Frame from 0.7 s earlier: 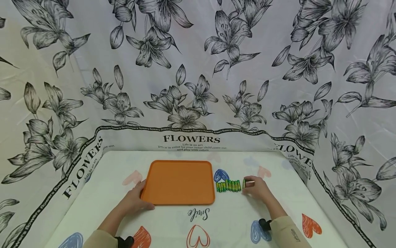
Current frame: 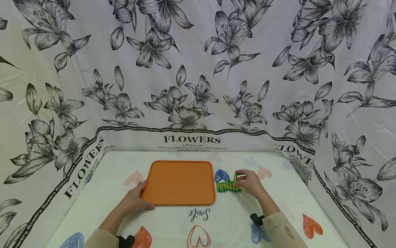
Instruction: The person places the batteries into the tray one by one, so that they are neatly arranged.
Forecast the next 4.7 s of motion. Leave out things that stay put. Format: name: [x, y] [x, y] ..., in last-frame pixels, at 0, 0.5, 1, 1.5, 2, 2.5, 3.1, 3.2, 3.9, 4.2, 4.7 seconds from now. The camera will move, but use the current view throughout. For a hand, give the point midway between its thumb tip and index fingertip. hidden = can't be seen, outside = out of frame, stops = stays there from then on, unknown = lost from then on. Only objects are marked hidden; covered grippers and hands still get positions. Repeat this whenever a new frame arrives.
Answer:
green and yellow battery: [235, 178] [225, 175] [216, 176] [207, 176] [194, 176] [179, 177] [167, 181] [165, 182] [163, 188] [165, 186] [176, 187]
right hand: [230, 179] [221, 176] [211, 177] [201, 178] [189, 177] [173, 179] [160, 184] [159, 186] [154, 191] [155, 188] [166, 177]

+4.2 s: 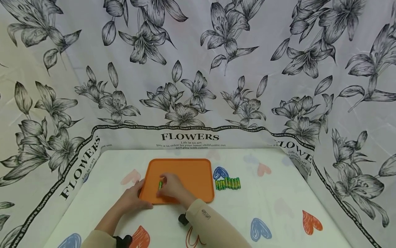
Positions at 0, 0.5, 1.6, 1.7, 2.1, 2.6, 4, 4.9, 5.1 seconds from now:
green and yellow battery: [160, 186] [170, 189] stops
green and yellow battery: [239, 183] [239, 183] [239, 183] [239, 183] [239, 183] [239, 183] [234, 173] [212, 171] [206, 171]
right hand: [152, 187] [163, 176] [210, 172] [214, 171] [227, 174] [234, 184] [229, 175] [207, 172] [201, 172]

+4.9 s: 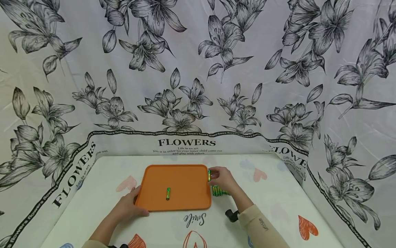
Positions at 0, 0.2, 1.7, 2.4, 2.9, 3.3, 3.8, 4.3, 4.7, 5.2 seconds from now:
green and yellow battery: [209, 176] [204, 176] [172, 192] stops
right hand: [204, 178] [199, 178] [166, 194] [166, 193] [178, 182] [193, 181] [213, 182] [227, 188] [227, 191] [229, 191]

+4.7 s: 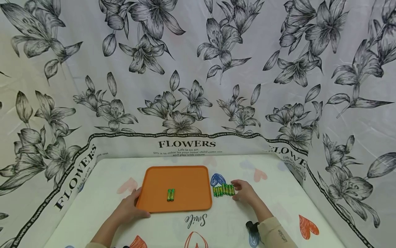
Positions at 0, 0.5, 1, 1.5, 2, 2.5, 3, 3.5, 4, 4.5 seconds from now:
green and yellow battery: [233, 190] [234, 189] [225, 181] [208, 181] [192, 184] [180, 192] [176, 194] stops
right hand: [228, 192] [230, 191] [220, 183] [202, 183] [186, 186] [173, 195] [170, 196] [174, 189] [197, 179] [219, 187]

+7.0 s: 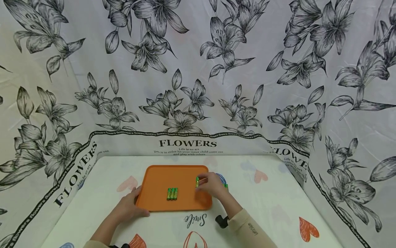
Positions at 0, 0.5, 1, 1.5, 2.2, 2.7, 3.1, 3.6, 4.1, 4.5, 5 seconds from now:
green and yellow battery: [197, 182] [186, 186] [181, 192] stops
right hand: [191, 184] [180, 188] [173, 194] [172, 196] [178, 190] [194, 186] [208, 184] [221, 188] [222, 192] [224, 193] [221, 187]

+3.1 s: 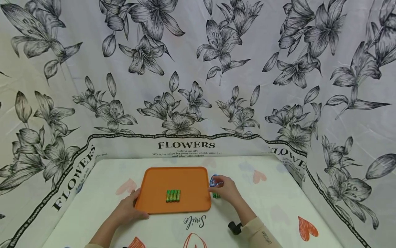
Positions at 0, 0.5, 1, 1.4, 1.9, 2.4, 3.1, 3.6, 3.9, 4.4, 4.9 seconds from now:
green and yellow battery: [225, 190] [225, 190] [225, 190] [228, 191] [223, 186] [214, 184] [197, 188] [187, 191] [184, 193] [182, 195] [182, 196]
right hand: [206, 185] [219, 189] [221, 192] [223, 194] [220, 188] [209, 186] [191, 190] [181, 193] [177, 195] stops

